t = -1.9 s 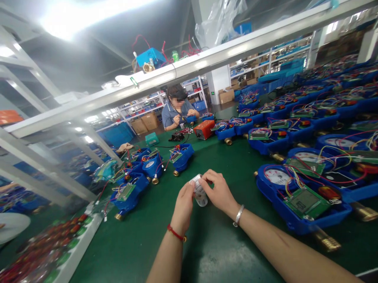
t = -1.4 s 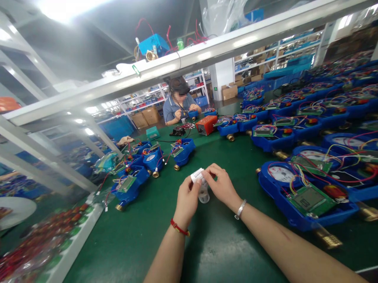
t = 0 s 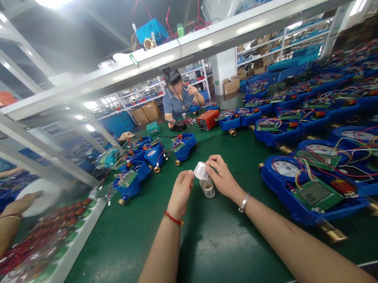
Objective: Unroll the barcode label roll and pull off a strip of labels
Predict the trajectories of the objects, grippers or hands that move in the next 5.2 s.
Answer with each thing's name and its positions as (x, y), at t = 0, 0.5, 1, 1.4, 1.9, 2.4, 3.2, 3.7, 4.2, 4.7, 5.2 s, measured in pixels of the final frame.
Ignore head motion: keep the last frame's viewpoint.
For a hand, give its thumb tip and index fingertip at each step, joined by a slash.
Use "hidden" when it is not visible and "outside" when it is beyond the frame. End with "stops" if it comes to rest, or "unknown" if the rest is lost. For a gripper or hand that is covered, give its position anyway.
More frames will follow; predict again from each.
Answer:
white barcode label roll: (203, 175) (202, 182) (201, 173) (200, 174) (207, 182) (196, 173) (199, 172) (196, 173) (196, 171) (199, 172) (198, 181)
left hand: (193, 171)/(192, 174) (198, 177)/(196, 179) (194, 170)/(196, 172) (196, 172)/(199, 172) (200, 174)/(203, 170) (193, 170)/(186, 170) (194, 171)/(188, 171) (194, 172)/(187, 169) (193, 172)/(188, 167) (197, 173)/(188, 166) (195, 182)/(199, 169)
right hand: (206, 167)/(204, 171) (205, 170)/(203, 163) (204, 168)/(205, 173) (205, 167)/(204, 173) (208, 169)/(208, 176) (202, 172)/(204, 172) (205, 168)/(202, 170) (202, 171)/(197, 166) (200, 173)/(201, 175) (202, 169)/(203, 172) (201, 176)/(197, 176)

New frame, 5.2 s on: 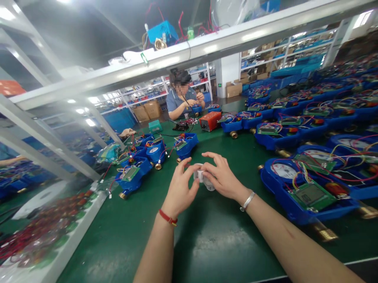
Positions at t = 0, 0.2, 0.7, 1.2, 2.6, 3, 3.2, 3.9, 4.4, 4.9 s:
white barcode label roll: (201, 177) (200, 178) (170, 199) (194, 218) (214, 237) (207, 236) (202, 234) (208, 238) (214, 244) (223, 251)
left hand: (198, 178)/(202, 166) (199, 180)/(198, 179) (162, 202)/(167, 198) (189, 228)/(194, 218) (207, 257)/(205, 249) (202, 247)/(193, 226) (199, 248)/(202, 244) (199, 257)/(204, 249) (210, 261)/(214, 260) (221, 271)/(222, 266)
right hand: (204, 173)/(201, 172) (206, 170)/(201, 160) (208, 191)/(200, 177) (213, 221)/(213, 208) (217, 248)/(219, 250) (215, 247)/(210, 244) (209, 245)/(202, 244) (217, 254)/(221, 266) (222, 260)/(224, 266) (233, 263)/(235, 274)

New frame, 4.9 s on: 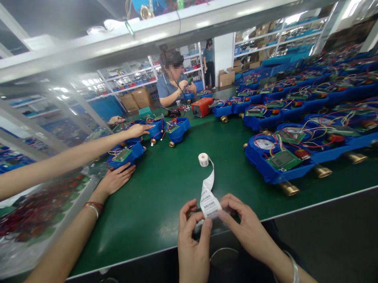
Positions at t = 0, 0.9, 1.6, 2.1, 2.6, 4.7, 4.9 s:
white barcode label roll: (210, 204) (211, 207) (210, 209) (214, 204) (218, 201) (211, 211) (212, 213)
left hand: (208, 217)/(209, 216) (207, 217)/(210, 215) (207, 221)/(208, 222) (210, 210)/(209, 213) (213, 210)/(218, 206) (201, 220)/(209, 224) unknown
right hand: (217, 210)/(219, 218) (219, 214)/(223, 225) (214, 214)/(216, 220) (212, 209)/(204, 194) (224, 207)/(225, 211) (217, 217)/(217, 216) (217, 221)/(216, 218)

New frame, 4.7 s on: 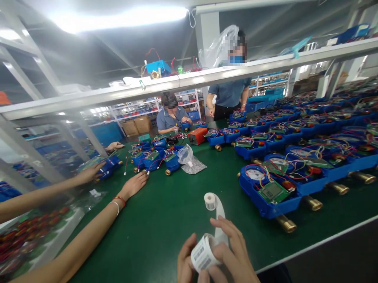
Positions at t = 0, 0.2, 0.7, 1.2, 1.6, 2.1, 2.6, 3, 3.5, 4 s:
white barcode label roll: (205, 253) (208, 257) (205, 261) (207, 252) (207, 250) (209, 242) (214, 249) (219, 259) (208, 246) (210, 258)
right hand: (213, 262)/(213, 261) (212, 267)/(211, 264) (211, 274)/(210, 265) (217, 260)/(214, 258) (216, 261)/(217, 259) (221, 256)/(214, 238) (232, 244)/(226, 233) (222, 259)/(223, 266) (216, 252)/(217, 261) (218, 269)/(217, 272)

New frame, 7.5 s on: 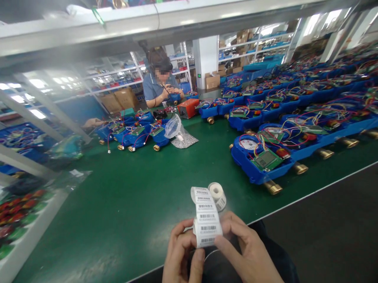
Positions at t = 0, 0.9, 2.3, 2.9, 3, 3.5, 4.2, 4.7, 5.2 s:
white barcode label roll: (207, 224) (204, 230) (204, 231) (203, 231) (203, 233) (209, 239) (212, 237) (217, 231) (209, 235)
left hand: (203, 246)/(205, 236) (200, 248)/(206, 245) (197, 243)/(201, 246) (197, 242)/(200, 249) (197, 244)/(200, 248) (202, 259)/(212, 248) (202, 248)/(204, 247) (209, 244)/(194, 222) (213, 246)/(197, 230)
right hand: (214, 238)/(216, 246) (213, 248)/(207, 254) (211, 244)/(211, 254) (211, 245)/(213, 258) (210, 245)/(211, 255) (225, 252)/(211, 248) (217, 248)/(219, 259) (224, 243)/(224, 243) (242, 239)/(246, 215)

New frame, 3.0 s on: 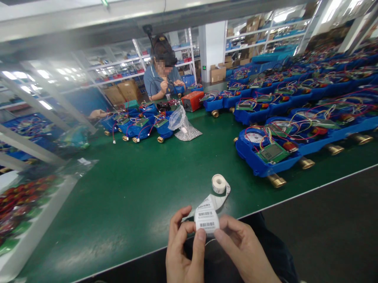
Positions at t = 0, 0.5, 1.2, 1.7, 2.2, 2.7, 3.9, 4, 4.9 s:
white barcode label roll: (206, 219) (213, 224) (215, 223) (221, 217) (213, 220) (216, 219) (215, 214) (218, 214) (221, 217)
left hand: (201, 228)/(203, 232) (205, 241)/(215, 231) (206, 231)/(207, 231) (212, 228)/(198, 208) (216, 230)/(201, 215) (217, 235)/(216, 228) (209, 226)/(213, 221) (211, 228)/(216, 226) (217, 229)/(219, 228)
right hand: (213, 229)/(214, 239) (228, 236)/(214, 231) (219, 233)/(221, 242) (227, 228)/(227, 228) (245, 225)/(249, 203) (221, 228)/(218, 231) (224, 225)/(224, 238) (225, 225)/(225, 237) (227, 226)/(228, 236)

